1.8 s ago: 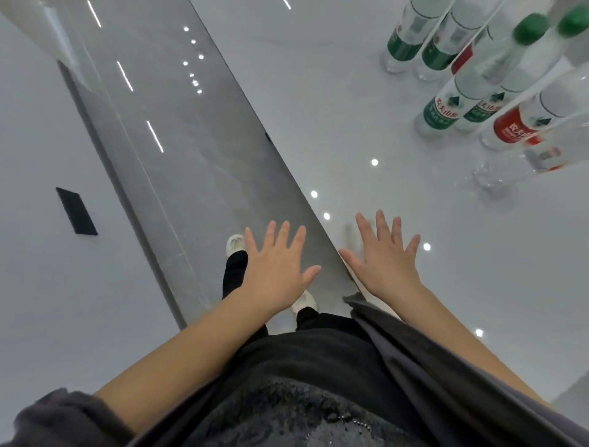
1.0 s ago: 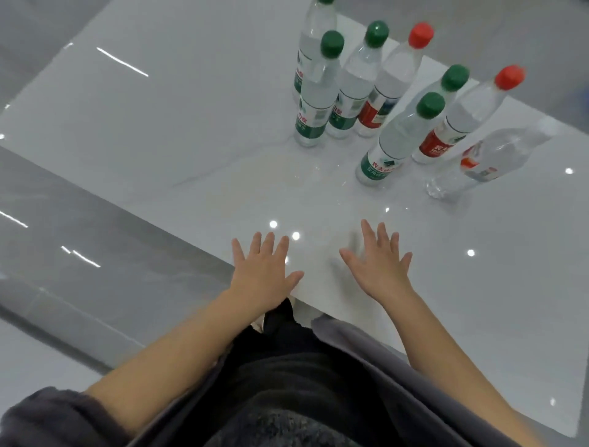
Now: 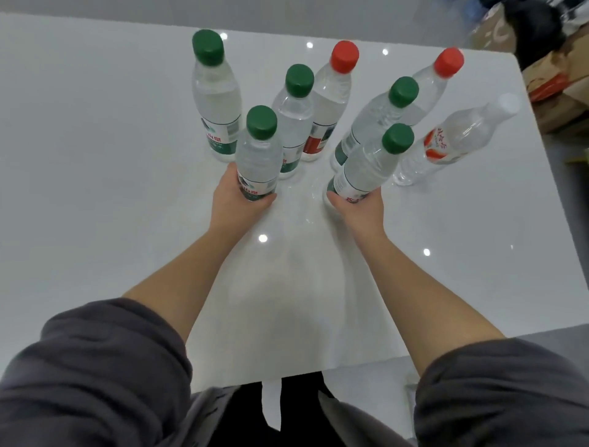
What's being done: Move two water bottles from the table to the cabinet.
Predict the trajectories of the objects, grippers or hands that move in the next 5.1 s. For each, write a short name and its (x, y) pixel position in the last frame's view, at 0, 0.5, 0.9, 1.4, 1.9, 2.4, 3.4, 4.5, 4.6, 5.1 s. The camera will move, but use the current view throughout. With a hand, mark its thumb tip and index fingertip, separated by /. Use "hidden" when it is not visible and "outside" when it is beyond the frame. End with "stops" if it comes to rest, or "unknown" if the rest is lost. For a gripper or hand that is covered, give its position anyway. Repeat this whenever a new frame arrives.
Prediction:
green-capped water bottle: (259, 159) (268, 200) (292, 231) (421, 365) outside outside hidden hidden hidden hidden
green-capped water bottle: (366, 169) (365, 214) (391, 268) outside outside hidden hidden hidden hidden hidden
left hand: (277, 193)/(253, 165) (282, 229)/(262, 195) (300, 262)/(288, 231) (413, 400)/(413, 359) outside outside unknown
right hand: (327, 194)/(354, 176) (325, 235)/(338, 225) (342, 272)/(357, 263) (439, 416)/(458, 411) outside outside unknown

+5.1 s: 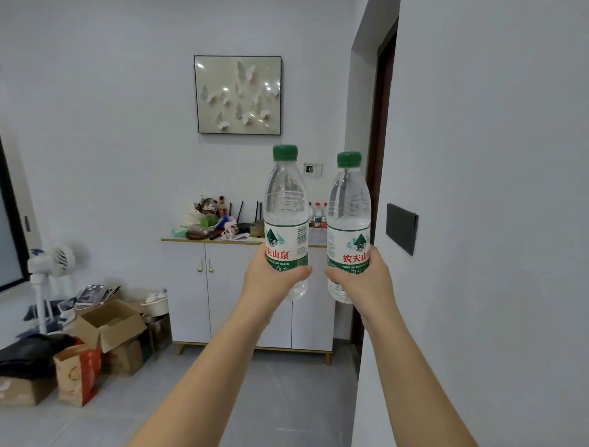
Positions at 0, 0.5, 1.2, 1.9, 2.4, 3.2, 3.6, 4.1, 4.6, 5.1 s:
green-capped water bottle: (286, 221) (288, 200) (295, 200) (302, 195) (311, 191) (317, 226) (317, 236) (319, 237) (325, 233) (327, 232)
green-capped water bottle: (349, 227) (326, 205) (328, 199) (333, 195) (332, 190) (335, 220) (333, 229) (334, 229) (336, 226) (337, 224)
left hand: (312, 268)/(293, 243) (294, 225)/(286, 209) (300, 214)/(293, 204) (309, 204)/(303, 197) (314, 198)/(310, 192) (322, 225)/(318, 222) (322, 232)/(318, 229) (321, 233)/(318, 228) (326, 231)/(323, 226) (328, 230)/(324, 225)
right hand: (323, 269)/(345, 244) (305, 229)/(317, 215) (311, 216)/(320, 206) (320, 207)/(327, 199) (319, 199)/(327, 192) (327, 224)/(332, 221) (327, 233)/(331, 228) (327, 233)/(333, 228) (330, 232)/(336, 228) (332, 231)/(337, 227)

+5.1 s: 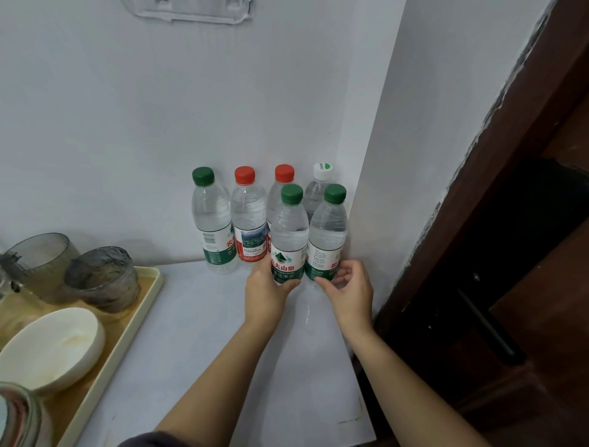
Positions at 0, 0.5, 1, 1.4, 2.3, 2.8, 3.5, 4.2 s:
left hand: (300, 283)/(284, 254) (301, 282)/(282, 255) (267, 381)/(219, 351) outside unknown
right hand: (315, 280)/(336, 269) (315, 281)/(336, 268) (283, 365)/(290, 312) outside unknown

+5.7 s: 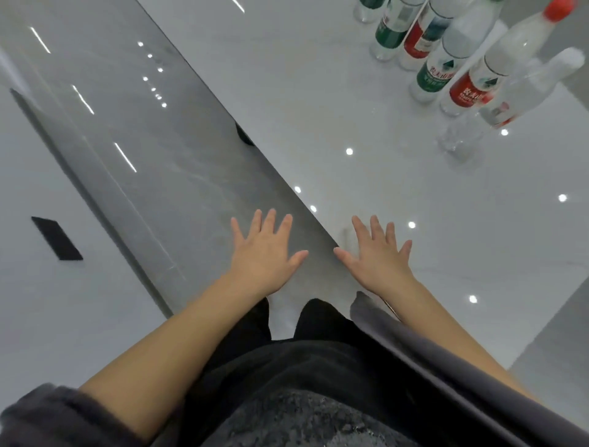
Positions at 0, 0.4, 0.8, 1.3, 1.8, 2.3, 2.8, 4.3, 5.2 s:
green-capped water bottle: (451, 53) (451, 53) (451, 53) (451, 53) (434, 62) (392, 85) (368, 163) hidden hidden
white-capped bottle with red-orange label: (506, 106) (506, 106) (506, 106) (506, 106) (469, 124) (419, 131) (366, 238) hidden hidden
left hand: (305, 246)/(287, 208) (303, 196)/(300, 164) (335, 127)/(338, 101) (415, 91)/(426, 50) (416, 90)/(429, 69) (374, 109)/(390, 95) (339, 188)/(360, 180) unknown
right hand: (337, 245)/(356, 214) (334, 203)/(362, 185) (374, 137)/(404, 131) (443, 111)/(490, 135) (432, 117)/(459, 136) (386, 125)/(410, 142) (342, 213)/(368, 238) unknown

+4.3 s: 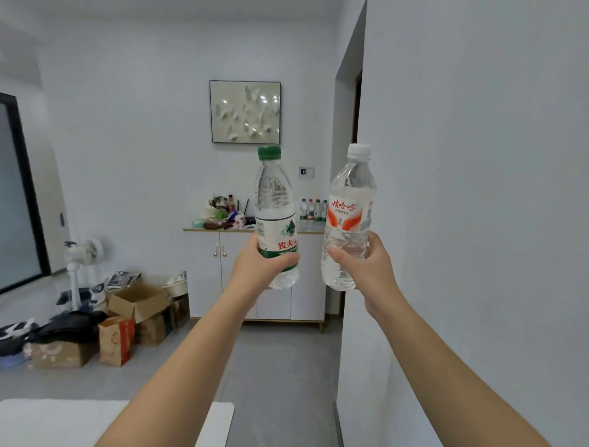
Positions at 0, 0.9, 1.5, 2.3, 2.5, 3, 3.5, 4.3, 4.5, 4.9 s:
green-capped water bottle: (276, 217) (281, 205) (285, 193) (280, 190) (280, 194) (287, 197) (295, 196) (300, 203) (300, 206) (301, 209)
white-capped bottle with red-orange label: (349, 218) (323, 211) (315, 196) (302, 194) (300, 195) (303, 198) (309, 197) (310, 204) (310, 207) (310, 209)
left hand: (300, 256)/(281, 234) (296, 234)/(282, 218) (296, 213)/(286, 203) (288, 205)/(282, 198) (287, 208)/(282, 202) (293, 209)/(289, 204) (300, 207)/(296, 203) (304, 214)/(301, 212) (304, 217)/(301, 215) (304, 221)/(301, 219)
right hand: (328, 246)/(347, 228) (307, 231)/(324, 219) (306, 210)/(317, 199) (295, 204)/(304, 197) (295, 206)/(301, 199) (298, 207)/(304, 203) (304, 206)/(310, 201) (307, 213)/(312, 209) (307, 216)/(312, 212) (307, 220)/(311, 215)

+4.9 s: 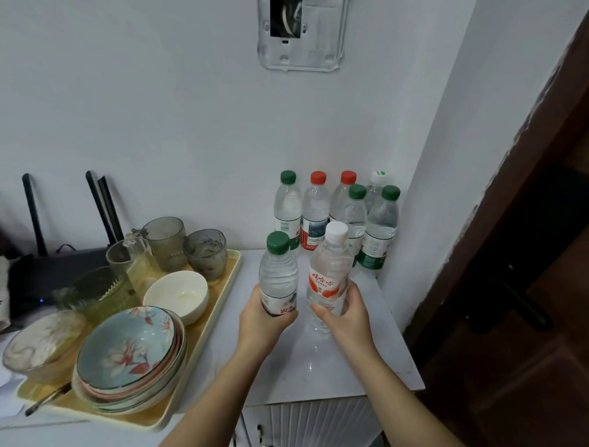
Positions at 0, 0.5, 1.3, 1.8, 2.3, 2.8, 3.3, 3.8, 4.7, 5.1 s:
green-capped water bottle: (278, 277) (283, 269) (289, 232) (292, 229) (293, 231) (293, 231) hidden hidden hidden hidden
white-capped bottle with red-orange label: (329, 276) (328, 269) (320, 233) (322, 228) (325, 227) (325, 227) hidden hidden hidden hidden
left hand: (297, 312)/(280, 292) (300, 308)/(283, 283) (301, 270)/(284, 253) (303, 265)/(287, 251) (301, 277)/(266, 256) (262, 423)/(208, 395) outside unknown
right hand: (311, 308)/(329, 281) (311, 308)/(326, 273) (313, 275)/(330, 266) (315, 265)/(327, 270) (317, 281)/(328, 273) (266, 396)/(257, 345) outside unknown

